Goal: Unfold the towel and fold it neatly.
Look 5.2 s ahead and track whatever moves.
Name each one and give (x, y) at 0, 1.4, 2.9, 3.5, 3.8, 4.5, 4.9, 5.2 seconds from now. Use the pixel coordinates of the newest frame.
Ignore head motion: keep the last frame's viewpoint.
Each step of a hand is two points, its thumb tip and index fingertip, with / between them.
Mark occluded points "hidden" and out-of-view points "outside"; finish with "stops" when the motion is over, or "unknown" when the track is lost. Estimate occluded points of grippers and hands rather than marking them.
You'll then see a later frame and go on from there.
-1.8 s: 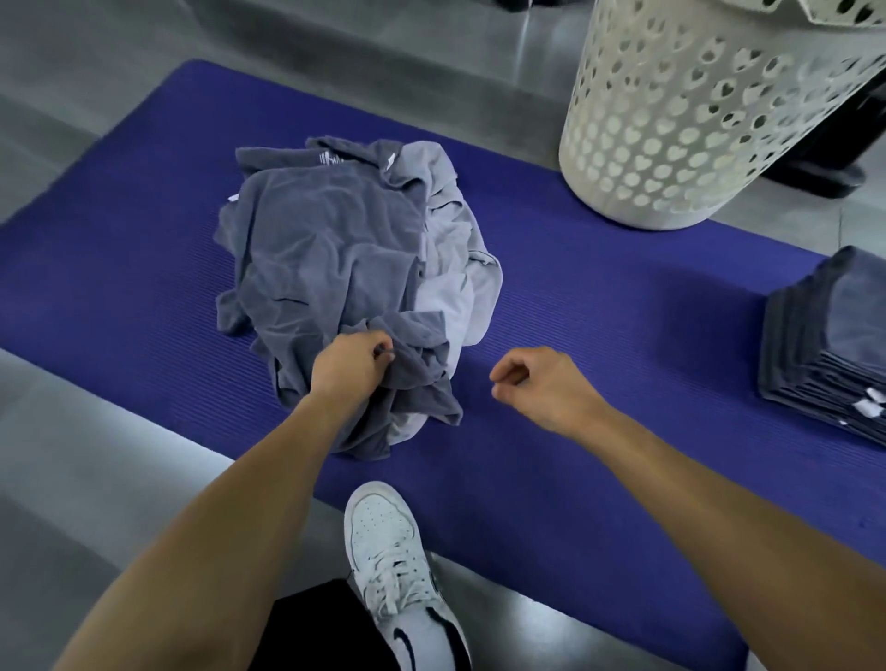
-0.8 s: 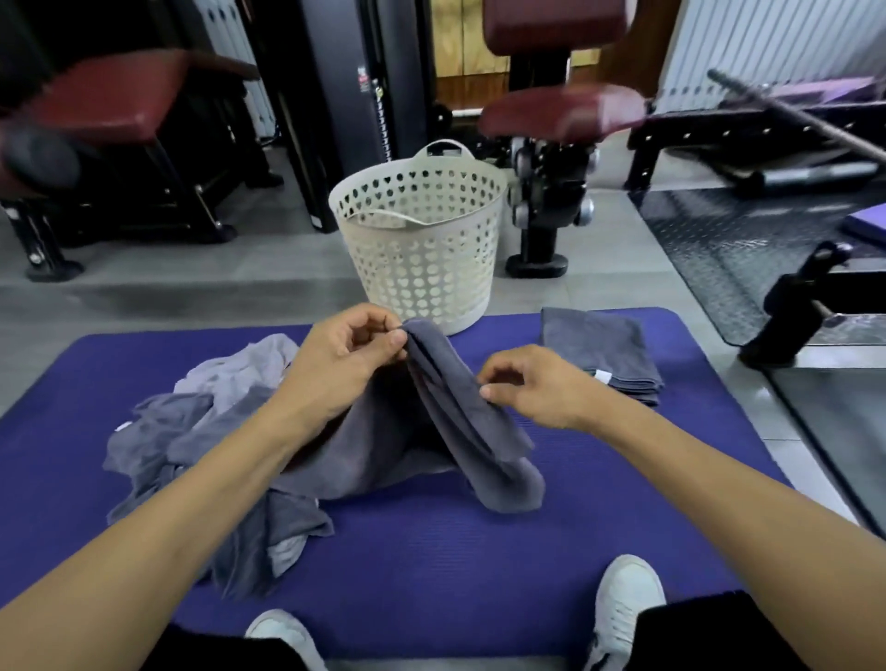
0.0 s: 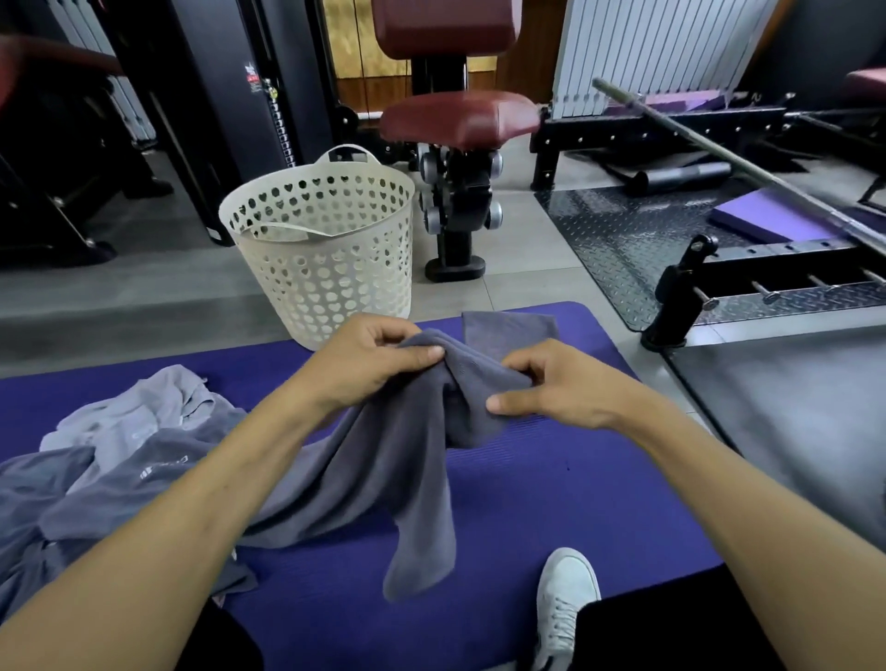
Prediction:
dark gray towel with white CHARS logo: (374, 457) (409, 458) (364, 467) (361, 458) (364, 438) (192, 300) (296, 182) (342, 177)
left hand: (442, 354)/(441, 362) (475, 353)/(458, 375) (406, 343)/(406, 353) (374, 337)/(373, 343) (344, 306)/(346, 321) unknown
right hand: (484, 405)/(514, 405) (484, 370)/(491, 376) (480, 390)/(482, 402) (498, 326)/(500, 329) (519, 295)/(518, 295) unknown

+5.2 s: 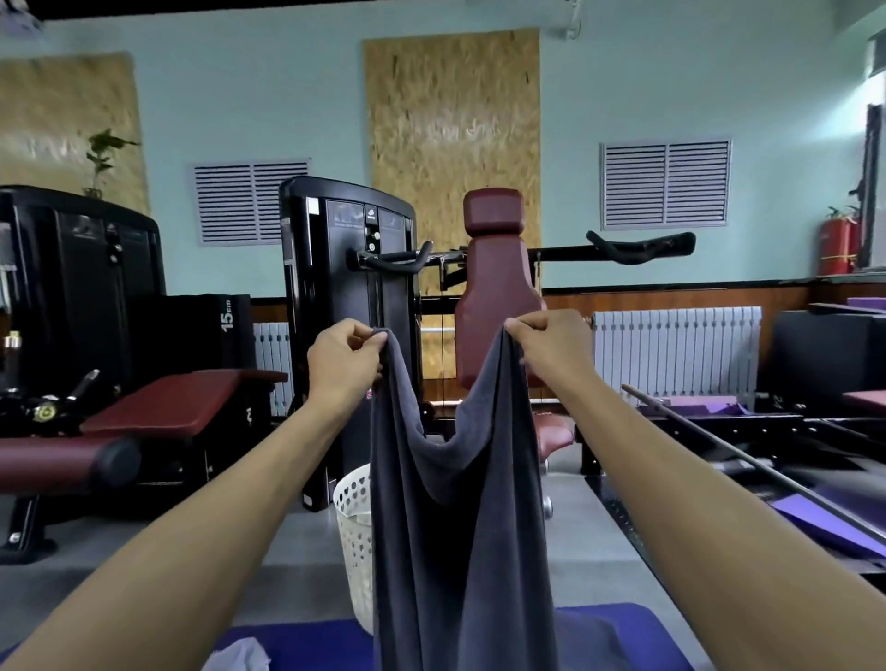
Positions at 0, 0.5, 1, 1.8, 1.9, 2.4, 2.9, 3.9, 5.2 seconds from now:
dark gray towel with white CHARS logo: (461, 546) (442, 441) (427, 456) outside outside outside outside outside outside
left hand: (378, 333)/(381, 341) (380, 284)/(382, 291) (357, 294)/(359, 302) (380, 515)/(381, 524) (385, 579)/(385, 590) outside outside outside outside
right hand: (511, 317)/(510, 338) (490, 285)/(483, 296) (492, 303)/(482, 307) (502, 498)/(498, 512) (499, 559)/(498, 579) outside outside outside outside

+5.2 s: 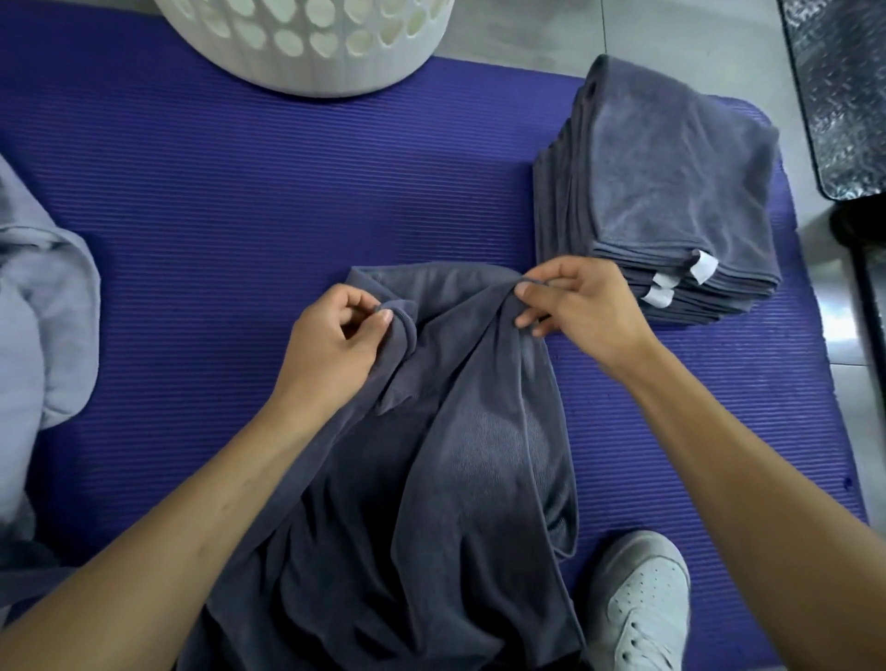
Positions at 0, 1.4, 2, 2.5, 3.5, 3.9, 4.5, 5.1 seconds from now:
dark gray towel with white CHARS logo: (429, 484) (437, 512) (437, 514) (436, 508) hidden hidden hidden outside
left hand: (387, 308)/(383, 312) (497, 337)/(504, 330) (491, 333)/(491, 329) (464, 329)/(458, 304) unknown
right hand: (518, 291)/(522, 292) (513, 321)/(507, 302) (500, 332)/(504, 316) (502, 324)/(503, 323) unknown

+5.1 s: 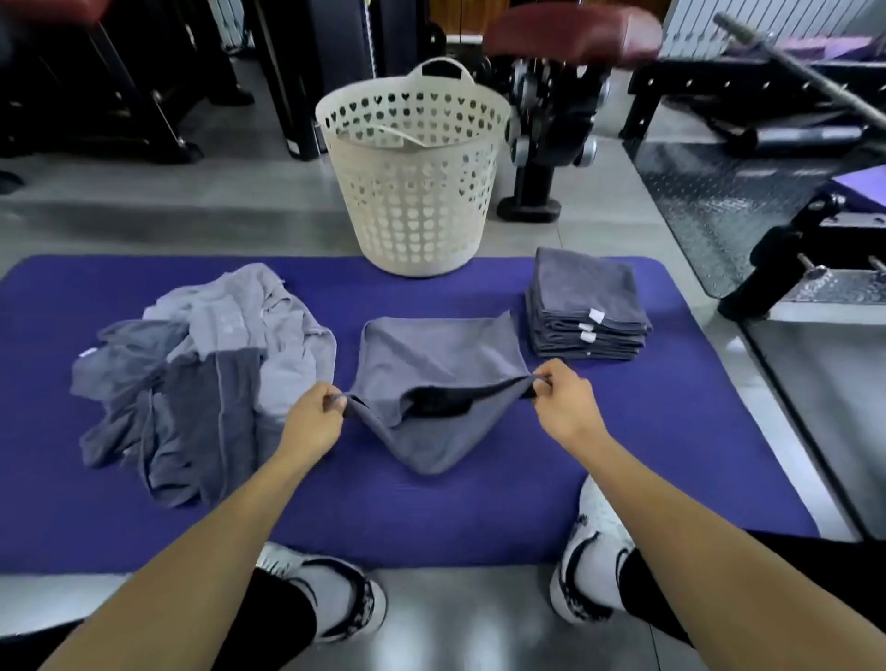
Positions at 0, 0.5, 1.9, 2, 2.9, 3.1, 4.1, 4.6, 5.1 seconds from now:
dark gray towel with white CHARS logo: (438, 387) (442, 436) (446, 434) (445, 435) (441, 439) stops
left hand: (339, 400)/(342, 408) (338, 514)/(344, 518) (372, 334)/(372, 338) (367, 333)/(369, 340) (397, 338)/(399, 337) (450, 357)/(456, 351) (466, 373)/(469, 367) (465, 484)/(477, 482) (470, 546)/(481, 541)
right hand: (544, 382)/(538, 388) (550, 503)/(542, 504) (402, 338)/(399, 331) (401, 338)/(398, 336) (450, 343)/(448, 339) (501, 353)/(499, 350) (526, 370)/(519, 366) (561, 514)/(556, 510) (554, 543)/(557, 549)

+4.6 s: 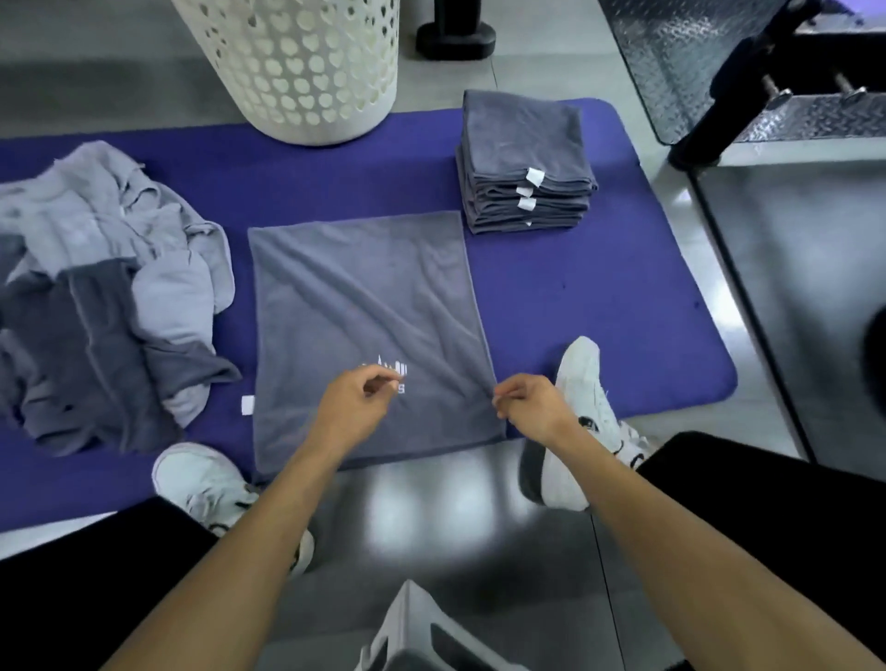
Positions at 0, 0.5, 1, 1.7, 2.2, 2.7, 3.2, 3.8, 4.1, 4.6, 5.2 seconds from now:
dark gray towel with white CHARS logo: (371, 336) (370, 332) (368, 327) (365, 328) stops
left hand: (394, 387)/(405, 384) (405, 447)/(415, 442) (477, 409)/(480, 397) (463, 403)/(471, 393) (465, 411)/(472, 399) (326, 455)/(332, 446) (273, 464)/(270, 468) (265, 460)/(263, 466) (262, 465)/(259, 472) (263, 460)/(264, 463) (281, 430)/(289, 406)
right hand: (499, 401)/(493, 398) (496, 425)/(498, 430) (483, 403)/(485, 395) (485, 405)/(481, 391) (483, 401)/(482, 393) (419, 405)/(403, 403) (383, 437)/(363, 415) (381, 441)/(363, 423) (381, 439)/(362, 422) (379, 423)/(377, 406) (397, 383)/(399, 382)

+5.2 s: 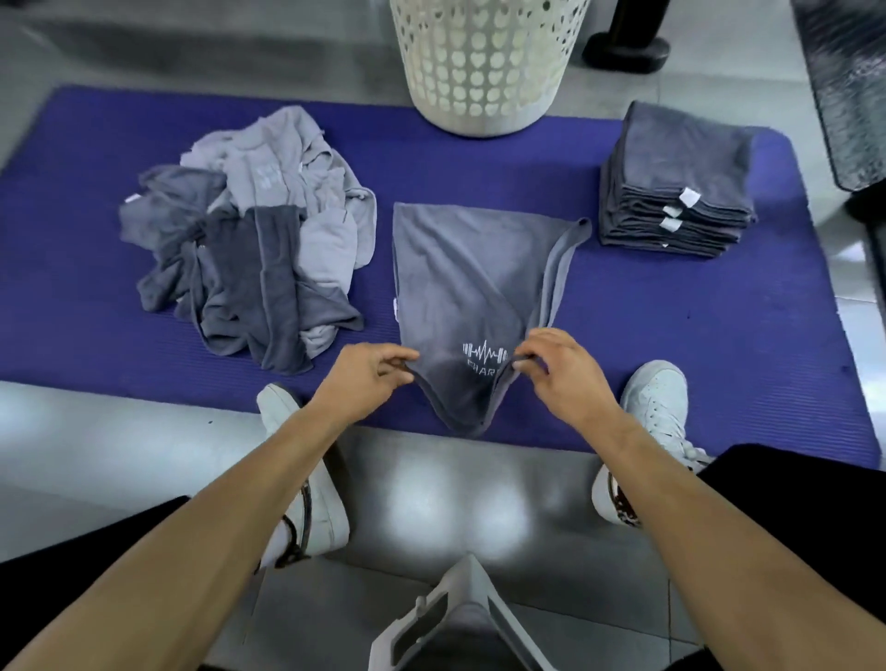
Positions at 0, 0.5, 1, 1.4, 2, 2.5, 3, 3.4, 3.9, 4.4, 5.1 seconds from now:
dark gray towel with white CHARS logo: (478, 304) (491, 344) (538, 375) (540, 170) (516, 339) (502, 379) (503, 397) (511, 384) (518, 377) (513, 362) (515, 366)
left hand: (406, 375)/(416, 357) (423, 304)/(427, 308) (384, 75)/(386, 91) outside (398, 254)/(396, 266) (436, 376)/(433, 382) (560, 375)/(567, 375) (576, 371)/(583, 375) (586, 334)/(590, 339) (593, 312)/(590, 313) (599, 312)/(595, 301)
right hand: (517, 362)/(517, 362) (579, 296)/(577, 301) (767, 141)/(768, 161) outside (673, 301)/(667, 306) (595, 373)/(594, 379) (599, 368)/(597, 367) (597, 368)/(599, 365) (591, 377)/(591, 378) (595, 394)/(590, 401) (604, 412)/(596, 413)

